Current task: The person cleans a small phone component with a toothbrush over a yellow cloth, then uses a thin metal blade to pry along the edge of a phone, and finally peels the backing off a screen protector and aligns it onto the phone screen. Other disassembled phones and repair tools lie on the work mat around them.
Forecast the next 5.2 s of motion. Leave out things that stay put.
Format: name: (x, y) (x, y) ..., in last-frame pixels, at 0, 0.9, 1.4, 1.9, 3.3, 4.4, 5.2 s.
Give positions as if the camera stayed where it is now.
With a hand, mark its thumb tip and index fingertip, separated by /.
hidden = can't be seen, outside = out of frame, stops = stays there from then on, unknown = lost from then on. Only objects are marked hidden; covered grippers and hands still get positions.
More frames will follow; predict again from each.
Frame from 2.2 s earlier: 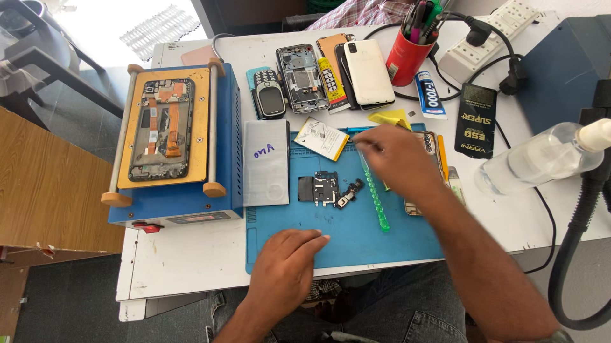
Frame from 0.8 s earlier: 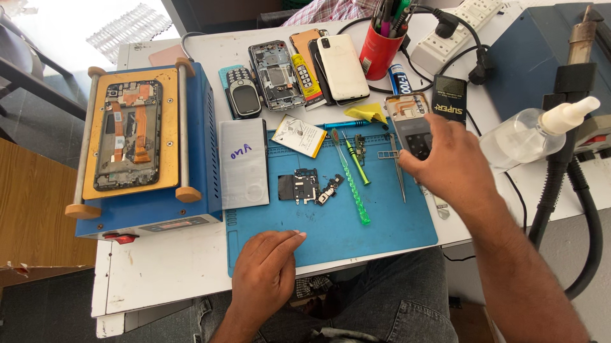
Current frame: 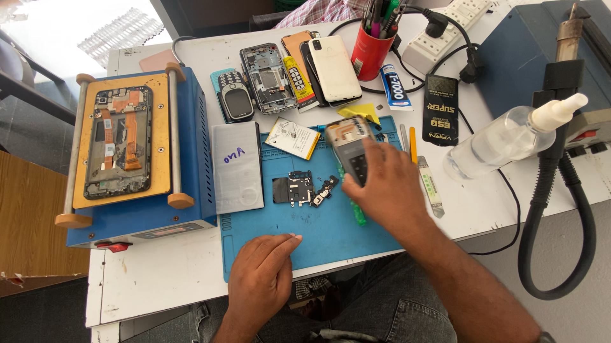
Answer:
gold phone back housing with dark inner panel: (357, 155) (433, 148) (424, 131) (430, 133) stops
thin metal scalpel blade tool: (404, 143) (404, 143) (404, 143) (405, 154) (319, 140) (352, 140) (350, 138)
black-screen smartphone with exposed back and orange flex cables: (118, 143) (118, 143) (118, 143) (118, 143) (118, 143) (124, 137) (104, 127)
left hand: (286, 253)/(296, 238) (286, 253)/(296, 238) (287, 254)/(297, 238) (285, 254)/(294, 238) (320, 148)/(321, 135) (154, 135)/(108, 127) (121, 117)/(86, 83)
right hand: (349, 179)/(373, 140) (416, 164)/(451, 132) (414, 143)/(436, 116) (410, 183)/(418, 188) (317, 164)/(323, 153) (319, 144)/(317, 140) (317, 143)/(316, 138)

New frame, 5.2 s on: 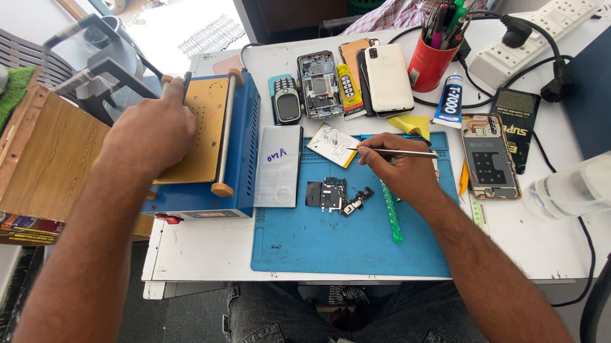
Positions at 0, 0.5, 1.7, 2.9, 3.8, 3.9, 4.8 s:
thin metal scalpel blade tool: (394, 152) (395, 149) (459, 183) (472, 213) (490, 196) (489, 199) (492, 193)
black-screen smartphone with exposed back and orange flex cables: (178, 119) (168, 110) (348, 196) (351, 199) (354, 205) stops
left hand: (191, 112)/(170, 82) (168, 105)/(153, 65) (302, 160)/(372, 157) (311, 168)/(374, 164) (317, 172)/(379, 173) stops
right hand: (361, 151)/(361, 147) (363, 148)/(361, 143) (421, 177)/(418, 157) (402, 178)/(411, 163) (402, 176)/(404, 162) (400, 177)/(403, 163) (407, 179)/(409, 166)

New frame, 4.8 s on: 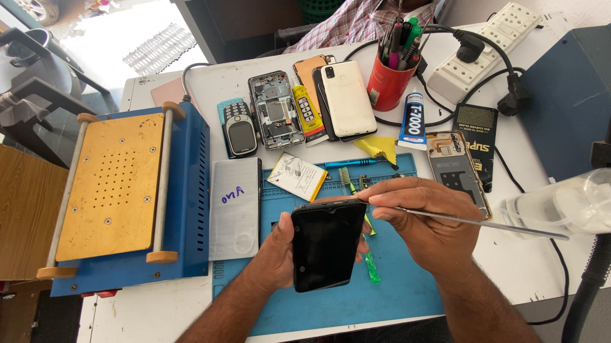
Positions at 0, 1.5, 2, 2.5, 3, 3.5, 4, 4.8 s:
thin metal scalpel blade tool: (466, 220) (452, 214) (465, 231) (471, 274) (452, 275) (454, 282) (472, 287) (465, 280)
black-screen smartphone with exposed back and orange flex cables: (327, 244) (335, 264) (334, 260) (338, 271) (336, 272) (341, 279) stops
left hand: (282, 209)/(351, 201) (287, 224)/(369, 233) (287, 226)/(367, 224) (308, 224)/(369, 229) (306, 223)/(368, 242) (321, 238)/(373, 243) (312, 233)/(373, 241) (320, 232)/(373, 244)
right hand: (378, 213)/(379, 198) (395, 234)/(388, 222) (390, 231)/(391, 219) (363, 241)/(368, 227) (358, 239)/(364, 226) (359, 252)/(365, 242) (365, 249)/(371, 239) (361, 244)/(367, 237)

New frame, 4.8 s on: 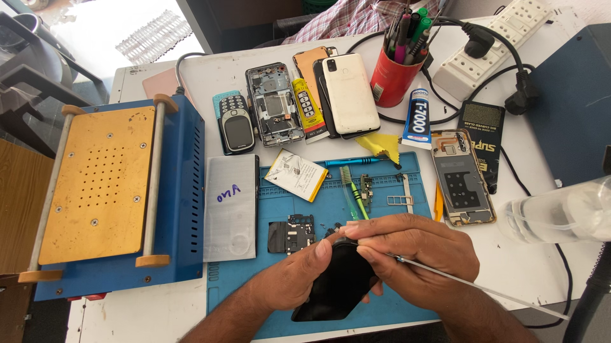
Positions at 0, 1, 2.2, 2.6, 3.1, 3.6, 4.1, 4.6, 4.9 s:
thin metal scalpel blade tool: (466, 282) (507, 168) (391, 193) stops
black-screen smartphone with exposed back and orange flex cables: (337, 280) (287, 233) (293, 186) (291, 186) (292, 184) (288, 185) (286, 182) (325, 262) (328, 261)
black screen protector sheet with gold lettering: (481, 145) (481, 145) (481, 127) (483, 126) (490, 115) (509, 109) (437, 266) (598, 216) (528, 224)
left hand: (319, 233)/(373, 244) (235, 179)/(323, 176) (222, 151)/(281, 138) (219, 151)/(281, 137) (221, 152)/(279, 134) (219, 152)/(280, 131) (217, 157)/(276, 122) (277, 223)/(373, 197) (292, 215)/(375, 210)
right hand: (361, 247)/(369, 239) (428, 169)/(419, 173) (477, 150)/(512, 133) (466, 144)/(518, 130) (486, 129)/(522, 130) (514, 131)/(533, 135) (423, 258)/(421, 243) (452, 243)/(446, 220) (399, 223)/(404, 194)

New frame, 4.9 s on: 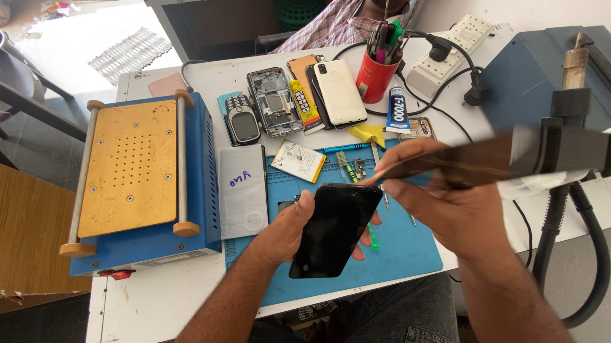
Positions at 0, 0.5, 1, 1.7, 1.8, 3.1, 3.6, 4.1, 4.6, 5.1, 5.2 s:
black-screen smartphone with exposed back and orange flex cables: (333, 231) (331, 231) (330, 230) (330, 233) (332, 234) (330, 237) (331, 243) (329, 241) (332, 237) stops
black screen protector sheet with gold lettering: (487, 160) (427, 152) (432, 182) (402, 174) (408, 184) (414, 126) (411, 123) (420, 235) (396, 214) (411, 194) (398, 170)
left hand: (303, 188)/(369, 187) (308, 188)/(364, 204) (305, 185)/(362, 203) (312, 181)/(364, 201) (314, 182)/(364, 204) (317, 184)/(366, 215) (313, 194)/(366, 228) (309, 187)/(359, 214) (312, 182)/(364, 214) (317, 184)/(365, 216) (319, 185)/(366, 214)
right hand: (392, 189)/(394, 164) (368, 194)/(372, 172) (365, 193)/(365, 177) (362, 193)/(363, 177) (359, 194)/(368, 171) (362, 193)/(364, 184) (367, 206)/(366, 196) (360, 205)/(363, 183) (356, 195)/(353, 182) (353, 188)/(356, 175) (354, 189)/(358, 174)

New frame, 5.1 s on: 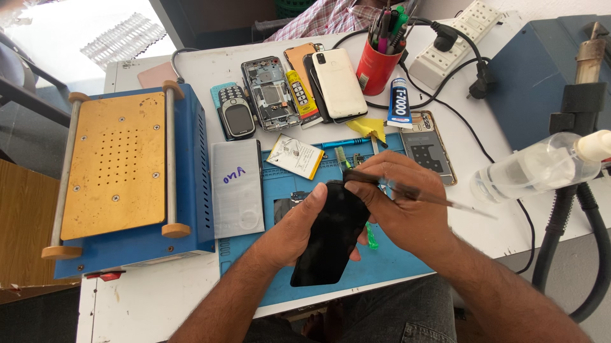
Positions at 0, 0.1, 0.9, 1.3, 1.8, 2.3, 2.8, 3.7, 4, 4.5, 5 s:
black-screen smartphone with exposed back and orange flex cables: (330, 233) (330, 234) (333, 240) (331, 240) (334, 238) (337, 241) (336, 240) (336, 240) (332, 247) (339, 246) (338, 248)
black screen protector sheet with gold lettering: (412, 193) (399, 167) (409, 132) (401, 167) (422, 160) (392, 146) (431, 126) (404, 178) (361, 216) (386, 127) (385, 115)
left hand: (315, 181)/(364, 213) (317, 182)/(366, 211) (323, 184)/(368, 212) (320, 183)/(372, 215) (326, 180)/(373, 211) (334, 181)/(373, 211) (326, 188)/(377, 218) (321, 186)/(376, 210) (325, 188)/(374, 207) (332, 188)/(376, 210) (334, 191)/(374, 219)
right hand: (352, 186)/(355, 172) (353, 186)/(357, 170) (356, 190)/(359, 184) (360, 193)/(361, 182) (360, 186)/(363, 174) (353, 182)/(355, 178) (375, 203)/(373, 187) (374, 205)/(374, 198) (371, 208)/(370, 193) (365, 193)/(362, 190) (370, 192)/(368, 185)

